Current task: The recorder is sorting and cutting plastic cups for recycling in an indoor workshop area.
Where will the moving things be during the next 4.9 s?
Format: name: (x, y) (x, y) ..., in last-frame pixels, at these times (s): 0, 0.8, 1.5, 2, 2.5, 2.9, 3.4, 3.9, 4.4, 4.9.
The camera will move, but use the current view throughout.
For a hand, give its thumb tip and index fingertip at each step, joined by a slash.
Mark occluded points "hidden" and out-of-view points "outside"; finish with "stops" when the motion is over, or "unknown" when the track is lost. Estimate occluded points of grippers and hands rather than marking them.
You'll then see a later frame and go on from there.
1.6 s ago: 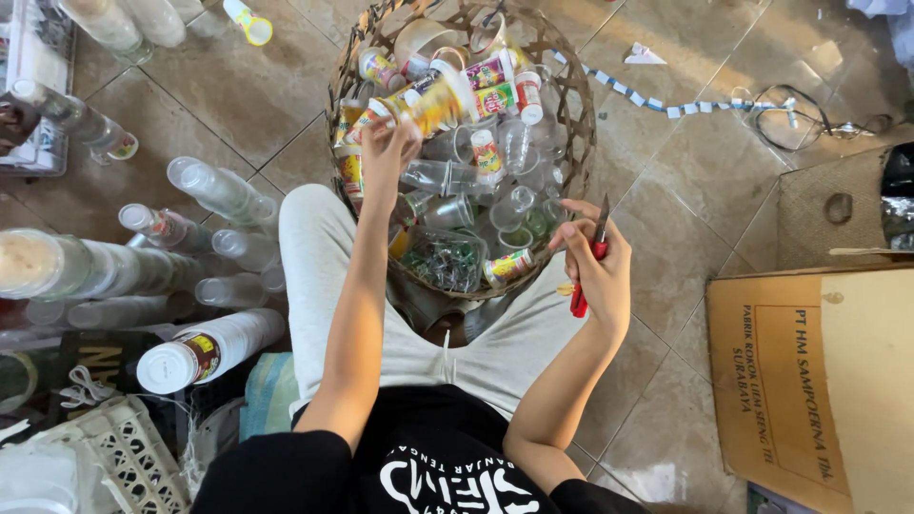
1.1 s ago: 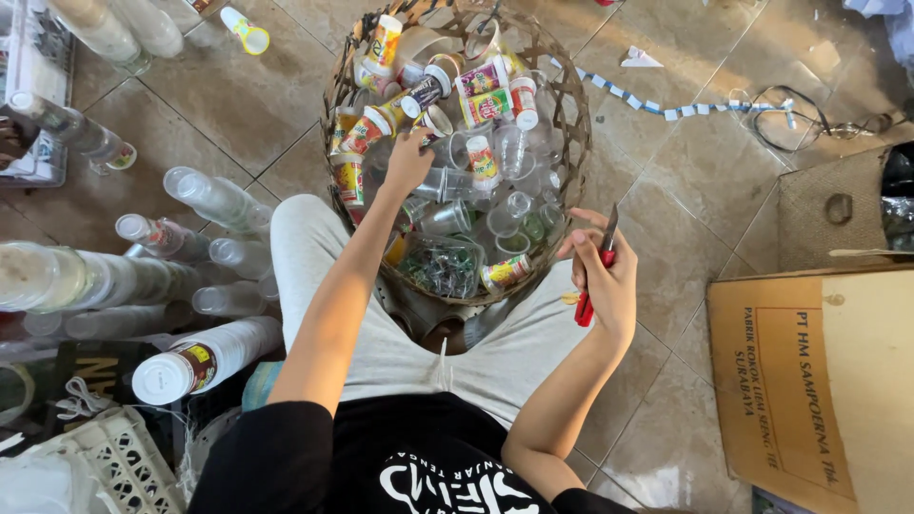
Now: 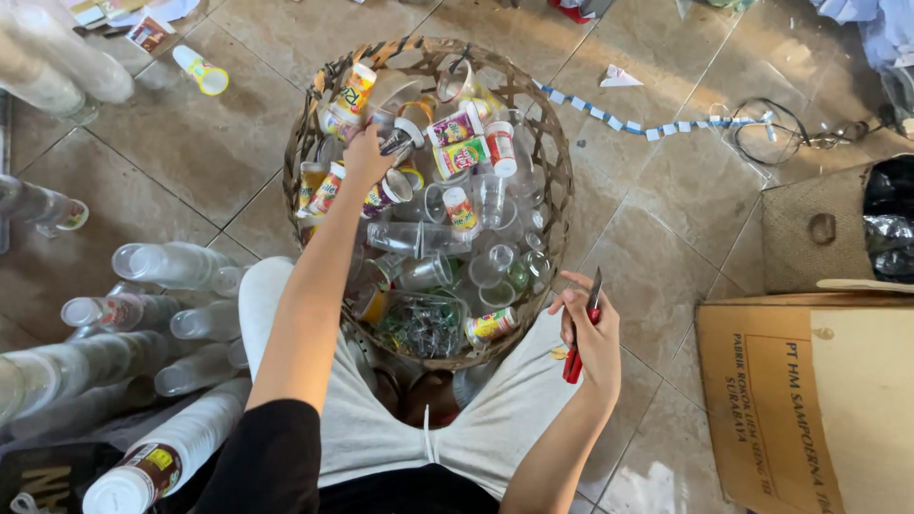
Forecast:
red-handled utility knife: (584, 331) (523, 368) (545, 433) (572, 438) (565, 427) (565, 409) (558, 390) (562, 379) (539, 414) (540, 408)
purple Power F plastic cup: (398, 140) (457, 313) (510, 397) (530, 417) (512, 402) (504, 396) (488, 386) (509, 360) (473, 363) (479, 365)
left hand: (397, 157)/(380, 126) (463, 336)/(449, 306) (493, 412)/(465, 400) (502, 430)/(471, 418) (491, 417)/(460, 394) (487, 410)/(452, 390) (469, 403)/(440, 389) (485, 397)/(465, 341) (460, 382)/(475, 332) (480, 400)/(472, 339)
right hand: (570, 290)/(566, 275) (506, 319)/(557, 261) (536, 398)/(608, 325) (601, 418)/(608, 354) (579, 409)/(589, 347) (574, 391)/(578, 333) (546, 380)/(559, 324) (554, 370)/(565, 322) (505, 415)/(494, 377) (519, 404)/(531, 343)

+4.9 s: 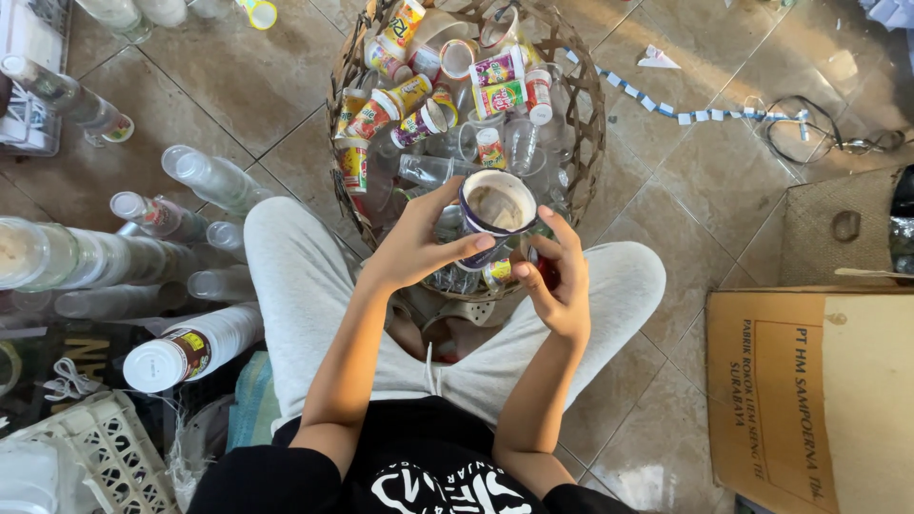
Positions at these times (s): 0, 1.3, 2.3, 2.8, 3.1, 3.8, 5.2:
red-handled utility knife: (543, 270) (536, 267) (524, 248) (523, 247) (525, 246) (530, 244) hidden
left hand: (491, 243)/(490, 197) (497, 246)/(489, 180) (493, 211)/(501, 177) (500, 219)/(506, 190) (502, 214)/(501, 181) (507, 213)/(502, 178) (518, 254)/(527, 220)
right hand: (524, 264)/(542, 211) (515, 262)/(525, 235) (500, 245)/(496, 224) (499, 244)/(493, 234) (502, 244)/(494, 231) (509, 245)/(503, 231) (519, 271)/(517, 261)

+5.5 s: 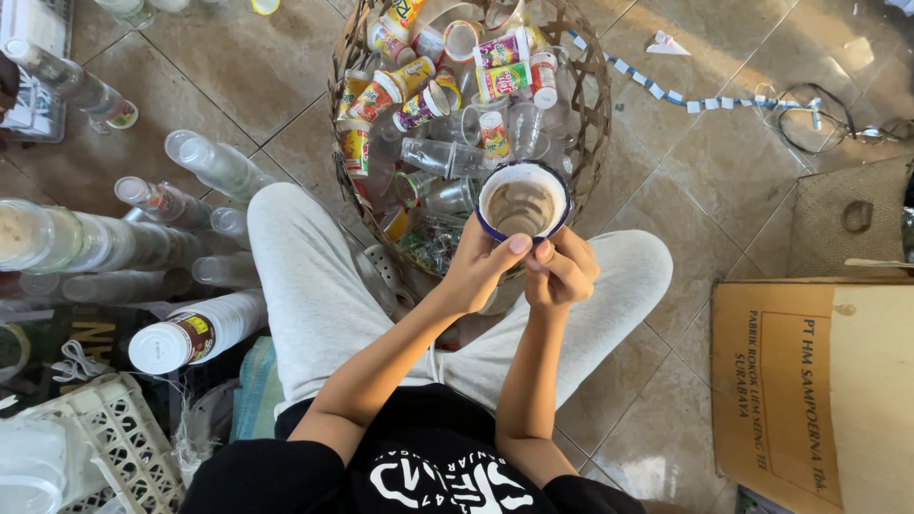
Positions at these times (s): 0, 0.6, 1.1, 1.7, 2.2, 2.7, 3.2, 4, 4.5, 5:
purple Power F plastic cup: (521, 207) (515, 200) (517, 209) (512, 209) (504, 204) (502, 206) (502, 205) (507, 212) (507, 216) (492, 193)
left hand: (531, 240)/(539, 229) (530, 232)/(531, 227) (532, 245)/(522, 179) (515, 243)/(527, 199) (507, 238)/(514, 190) (518, 246)/(492, 165) (517, 248)/(491, 164) (511, 248)/(505, 170) (503, 242)/(525, 192) (482, 216)/(500, 186)
right hand: (532, 252)/(525, 247) (536, 236)/(527, 219) (543, 247)/(538, 228) (543, 257)/(530, 247) (526, 264)/(537, 247) (533, 256)/(534, 250) (534, 253)/(534, 253) (556, 245)/(549, 249) (558, 242)/(558, 253) (511, 245)/(519, 250)

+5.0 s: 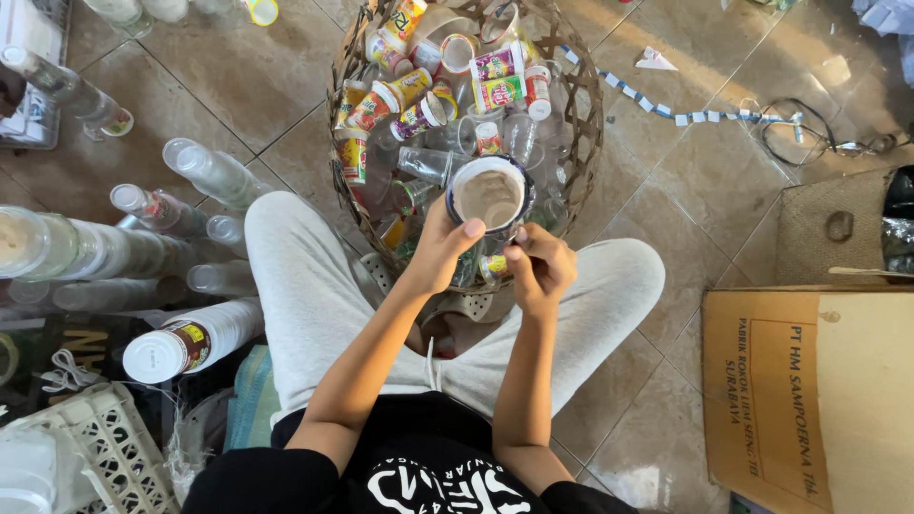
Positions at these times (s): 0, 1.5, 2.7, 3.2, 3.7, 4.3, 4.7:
purple Power F plastic cup: (488, 200) (488, 212) (499, 216) (507, 214) (504, 221) (496, 224) (497, 228)
left hand: (480, 222)/(497, 193) (481, 215)/(490, 179) (504, 220)/(514, 187) (521, 227)/(527, 218) (512, 241)/(517, 233) (498, 245)/(511, 215) (494, 249)/(513, 207)
right hand: (508, 250)/(516, 255) (507, 243)/(514, 238) (517, 247)/(523, 245) (538, 241)/(539, 245) (539, 251)/(540, 255) stops

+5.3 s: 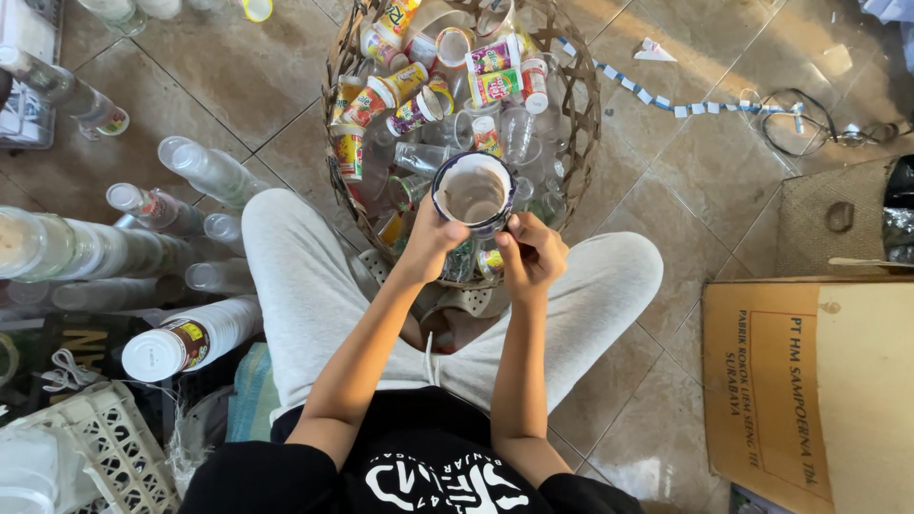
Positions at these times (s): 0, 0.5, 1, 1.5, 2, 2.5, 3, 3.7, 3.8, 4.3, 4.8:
purple Power F plastic cup: (474, 196) (477, 202) (470, 202) (467, 209) (466, 220) (463, 227) (458, 225) (455, 224) (455, 221) (467, 199) (471, 195)
left hand: (465, 224)/(484, 179) (490, 226)/(500, 183) (475, 221)/(488, 182) (468, 226)/(478, 184) (475, 243)/(486, 192) (460, 246)/(487, 200) (453, 243)/(458, 191) (449, 231)/(462, 185) (440, 222)/(461, 181) (447, 220)/(457, 163) (454, 216)/(461, 156)
right hand: (498, 233)/(508, 235) (512, 231)/(511, 241) (505, 229)/(506, 241) (510, 235)/(509, 248) (515, 231)/(515, 247) (505, 237)/(510, 252) (500, 238)/(505, 251) (498, 241)/(506, 251) (494, 238)/(503, 253) (507, 247)/(536, 217) (498, 249)/(524, 209)

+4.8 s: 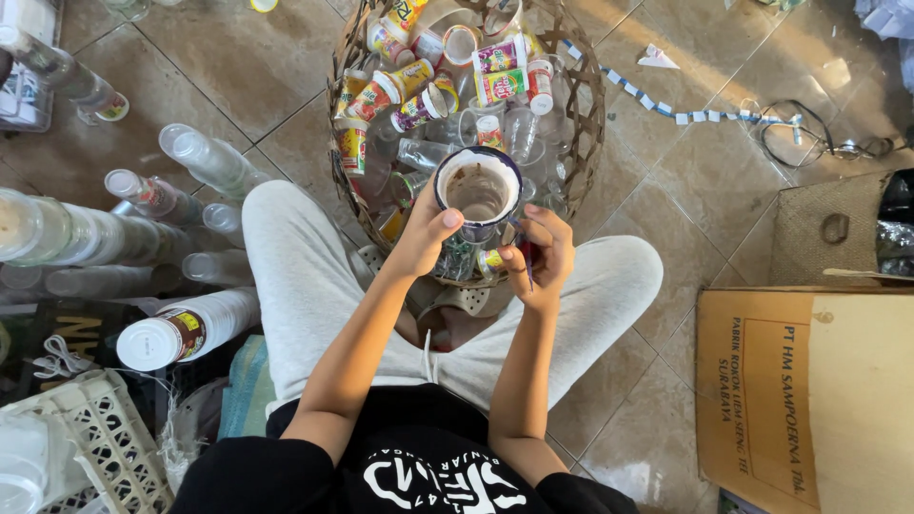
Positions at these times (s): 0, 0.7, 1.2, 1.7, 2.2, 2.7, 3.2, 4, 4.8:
red-handled utility knife: (528, 253) (524, 248) (521, 244) (527, 254) (534, 257) (533, 248) hidden hidden (552, 254)
purple Power F plastic cup: (478, 193) (449, 180) (466, 193) (477, 193) (490, 197) (491, 198) (492, 205) (488, 203) (485, 206)
thin purple plastic rim strip: (528, 271) hidden hidden (544, 284) (575, 263) (538, 253) hidden hidden hidden
left hand: (461, 213)/(469, 153) (442, 216)/(442, 135) (454, 223)/(463, 144) (460, 212)/(479, 155) (472, 215)/(488, 161) (497, 222)/(513, 186) (497, 233)/(502, 170) (486, 222)/(484, 158) (453, 169)/(472, 134)
right hand: (503, 247)/(531, 208) (582, 215)/(606, 183) (494, 230)/(511, 209) (500, 245)/(518, 224) (519, 246)/(535, 245) (515, 246)/(531, 245) (530, 237)/(536, 244) (533, 227)/(536, 230) (570, 230)/(574, 223)

